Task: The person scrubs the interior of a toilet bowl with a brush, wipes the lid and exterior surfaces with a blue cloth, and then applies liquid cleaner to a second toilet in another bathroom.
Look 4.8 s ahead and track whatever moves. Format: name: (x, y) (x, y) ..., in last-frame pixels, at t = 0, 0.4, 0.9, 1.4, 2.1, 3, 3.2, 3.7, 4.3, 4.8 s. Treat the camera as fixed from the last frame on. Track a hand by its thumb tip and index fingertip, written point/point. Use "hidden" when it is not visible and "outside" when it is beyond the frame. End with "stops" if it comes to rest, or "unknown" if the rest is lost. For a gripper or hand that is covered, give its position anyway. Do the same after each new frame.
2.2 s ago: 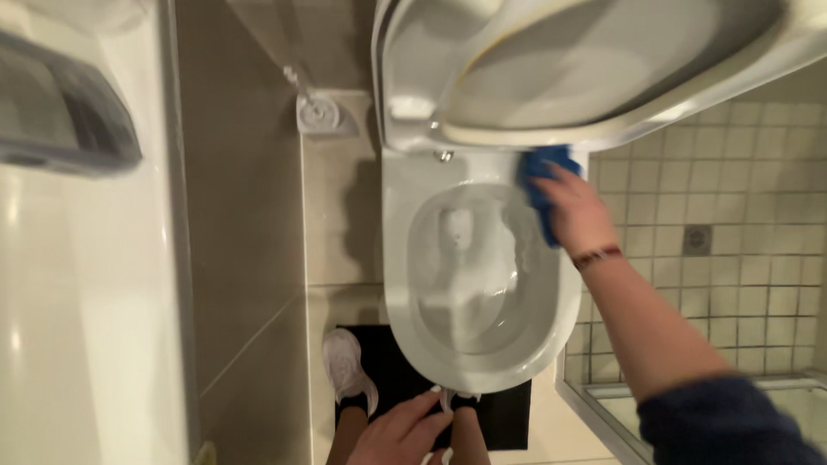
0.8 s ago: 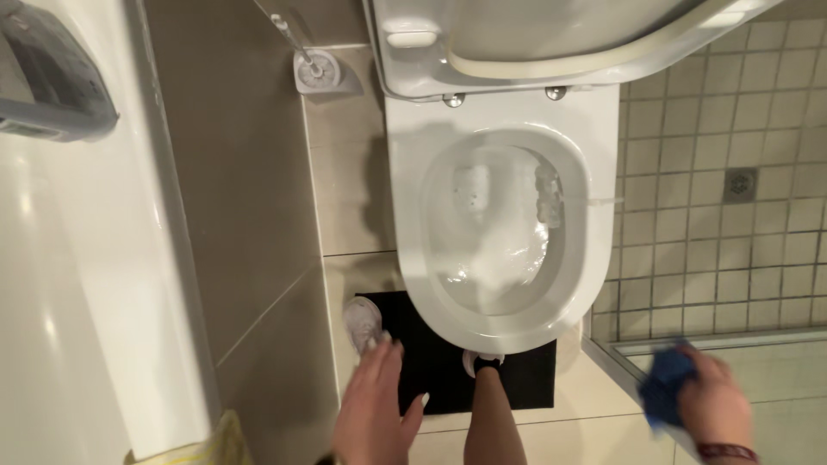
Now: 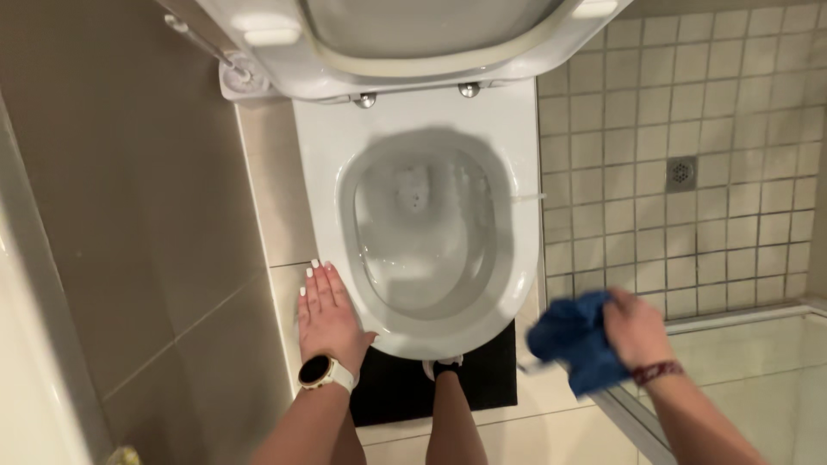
blue cloth: (578, 340) (509, 110) (507, 112) (616, 163) (411, 382) outside (436, 64) (617, 327) (456, 97) (390, 315)
off-white toilet seat: (433, 36) (433, 36) (433, 36) (433, 36) (433, 36) outside (497, 106) (442, 245) (450, 223) (442, 218)
left hand: (375, 334)/(325, 263) (376, 334)/(327, 262) (377, 332)/(326, 261) (380, 336)/(327, 263) (357, 318)/(305, 260) (203, 325)/(199, 244) (187, 225)/(279, 187) (375, 319)/(377, 331) (393, 328)/(394, 335) (301, 332)/(320, 338)
right hand: (611, 297)/(611, 285) (537, 141)/(516, 119) (531, 141)/(498, 122) (643, 172)/(620, 159) (408, 387)/(402, 370) outside (548, 67)/(484, 26) (635, 285)/(623, 288) (404, 140)/(415, 77) (416, 360)/(376, 338)

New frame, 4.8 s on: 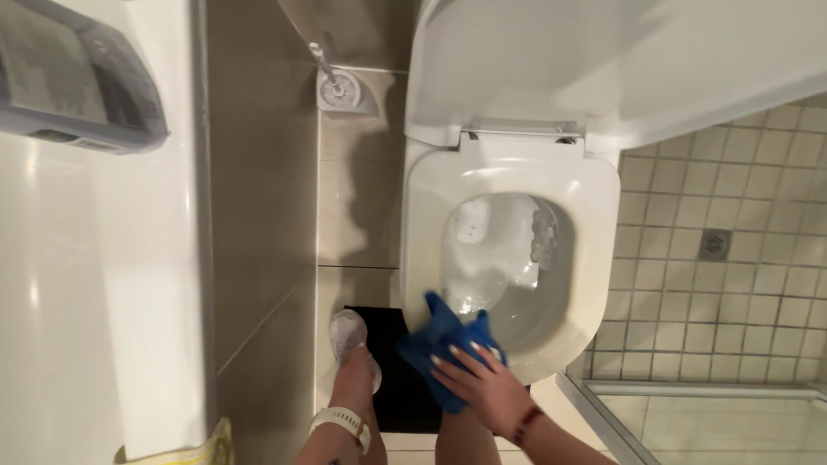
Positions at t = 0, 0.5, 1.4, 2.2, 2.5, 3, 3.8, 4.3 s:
blue cloth: (450, 346) (680, 303) (540, 354) outside outside (654, 347) (436, 275) (555, 174)
off-white toilet seat: (509, 265) (509, 265) (502, 267) (571, 327) (571, 327) hidden hidden hidden
white toilet lid: (581, 71) (581, 71) (581, 71) (626, 45) (620, 78) (508, 280) (519, 262) (519, 262)
left hand: (359, 345)/(369, 353) (413, 344)/(408, 356) (414, 336)/(432, 339) outside (516, 38)/(463, 14) (417, 359)/(417, 351) (369, 317)/(381, 321) (433, 323)/(416, 239)
right hand: (469, 392)/(437, 365) (692, 308)/(682, 270) (521, 413)/(517, 366) outside outside (694, 320)/(683, 314) (435, 317)/(416, 279) (514, 200)/(538, 160)

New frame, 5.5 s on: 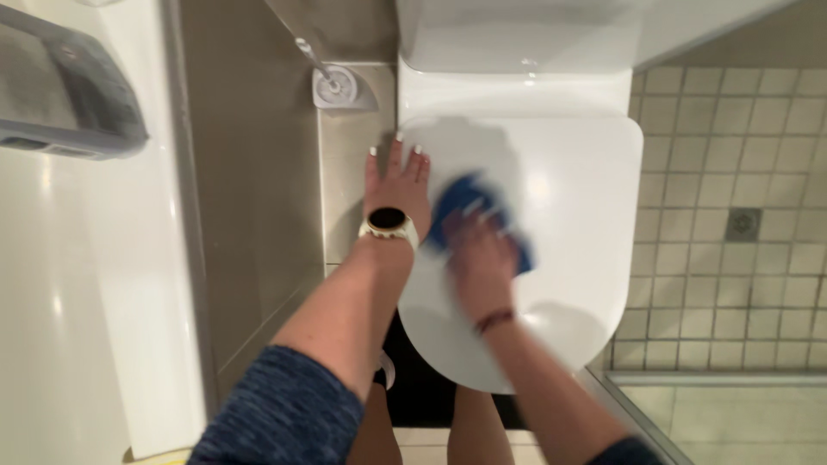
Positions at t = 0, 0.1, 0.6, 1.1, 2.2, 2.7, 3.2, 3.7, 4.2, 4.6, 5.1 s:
blue cloth: (476, 220) (448, 301) (534, 140) (612, 265) (582, 371) (567, 343) (575, 338) (617, 343) (462, 373) (249, 321) (113, 334)
green striped cloth: outside outside outside outside outside outside outside outside outside outside (547, 224)
left hand: (418, 194)/(424, 150) (421, 210)/(423, 153) (419, 245)/(404, 152) (413, 258)/(398, 170) (421, 252)/(371, 194) (429, 296)/(383, 261) (441, 305)/(382, 268) (453, 338)/(396, 295) (469, 450)/(422, 315) (232, 367)/(242, 259) (87, 414)/(150, 262)
right hand: (466, 265)/(462, 228) (447, 339)/(430, 305) (500, 183)/(514, 144) (569, 285)/(599, 251) (524, 407)/(529, 395) (564, 312)/(604, 306) (571, 307)/(624, 282) (617, 299)/(643, 288) unknown

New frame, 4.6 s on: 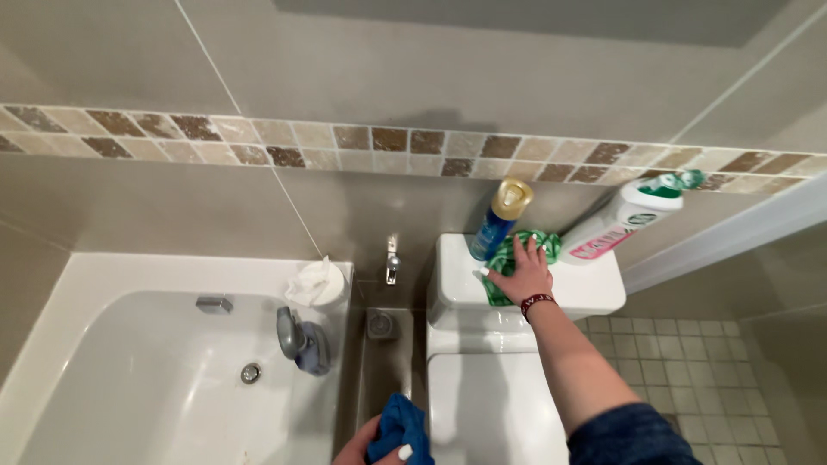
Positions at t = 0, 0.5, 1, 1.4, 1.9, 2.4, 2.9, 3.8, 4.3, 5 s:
blue cloth: (401, 430) (384, 421) (354, 450) (305, 384) (308, 361) (358, 400) outside hidden hidden outside
green striped cloth: (519, 262) (506, 404) (475, 415) (491, 431) (518, 446) (479, 383) (498, 392) (411, 352) (470, 366) outside
grey-purple spray bottle: (304, 342) (304, 342) (304, 342) (304, 342) (312, 338) (385, 421) (476, 443) (459, 399) (453, 385) outside
white cleaner bottle with green cap: (623, 220) (623, 220) (623, 220) (623, 220) (623, 220) (623, 220) (623, 220) (615, 233) outside hidden
left hand: (403, 441)/(393, 409) (391, 435)/(384, 404) (344, 384)/(356, 403) (308, 357)/(264, 314) (309, 334)/(294, 320) (357, 435)/(380, 395) outside/(528, 438) (418, 345)/(425, 328) (464, 369)/(479, 358) outside
right hand: (490, 276)/(515, 238) (508, 375)/(511, 361) (483, 374)/(466, 386) (469, 377)/(460, 394) (513, 404)/(502, 413) (484, 372)/(473, 354) (615, 379)/(603, 341) (619, 200)/(713, 177) outside unknown

